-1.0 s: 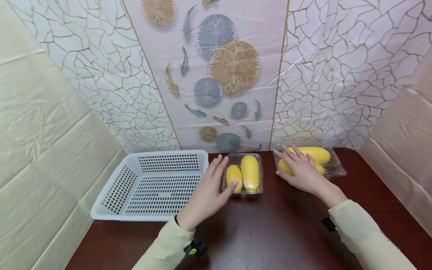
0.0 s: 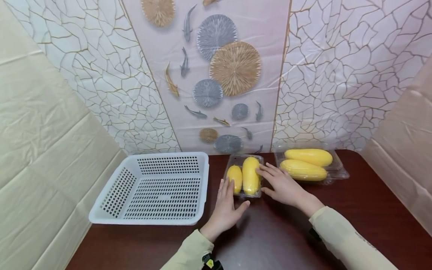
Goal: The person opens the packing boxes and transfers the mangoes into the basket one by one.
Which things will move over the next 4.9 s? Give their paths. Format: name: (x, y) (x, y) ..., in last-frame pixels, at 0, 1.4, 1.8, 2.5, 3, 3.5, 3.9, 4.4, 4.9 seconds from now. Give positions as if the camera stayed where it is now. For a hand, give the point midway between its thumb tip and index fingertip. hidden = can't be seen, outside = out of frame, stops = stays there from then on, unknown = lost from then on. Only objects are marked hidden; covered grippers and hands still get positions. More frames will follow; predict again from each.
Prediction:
left hand: (244, 189) (233, 185) (236, 188) stops
right hand: (263, 179) (256, 190) (254, 192) (253, 192) (253, 191) (254, 190) stops

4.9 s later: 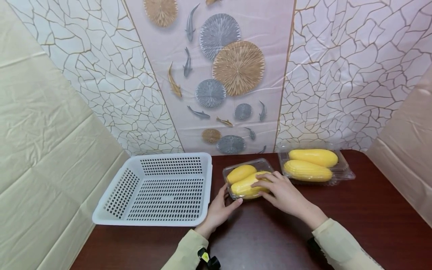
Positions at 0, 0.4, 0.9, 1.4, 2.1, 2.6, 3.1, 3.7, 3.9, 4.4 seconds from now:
right hand: (259, 188) (255, 184) (255, 185) (252, 182) (250, 182) (248, 181) (247, 182) (240, 185) stops

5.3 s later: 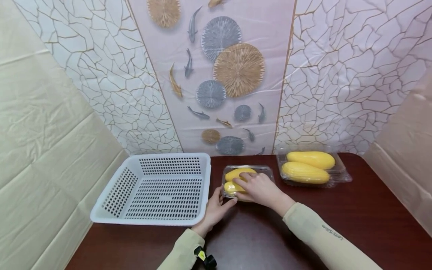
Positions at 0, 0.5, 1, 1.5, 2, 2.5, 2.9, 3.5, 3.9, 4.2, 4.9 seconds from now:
right hand: (239, 186) (238, 187) (237, 186) (236, 185) (237, 185) (239, 186) (238, 181) (239, 184) (247, 184) (255, 185) (268, 185)

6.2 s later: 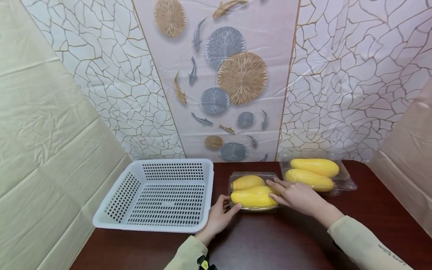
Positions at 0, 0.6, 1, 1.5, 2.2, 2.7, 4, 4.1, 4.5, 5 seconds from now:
right hand: (272, 188) (277, 193) (278, 178) (279, 160) (279, 159) (277, 162) (273, 166) (272, 168) (273, 171) (275, 175)

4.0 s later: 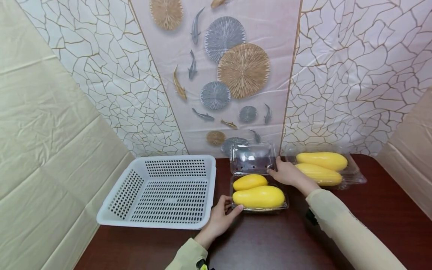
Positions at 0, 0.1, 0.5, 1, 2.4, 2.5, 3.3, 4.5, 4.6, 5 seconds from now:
right hand: (276, 162) (276, 163) (277, 166) (279, 171) (283, 179) (283, 179) (279, 178) (279, 184) stops

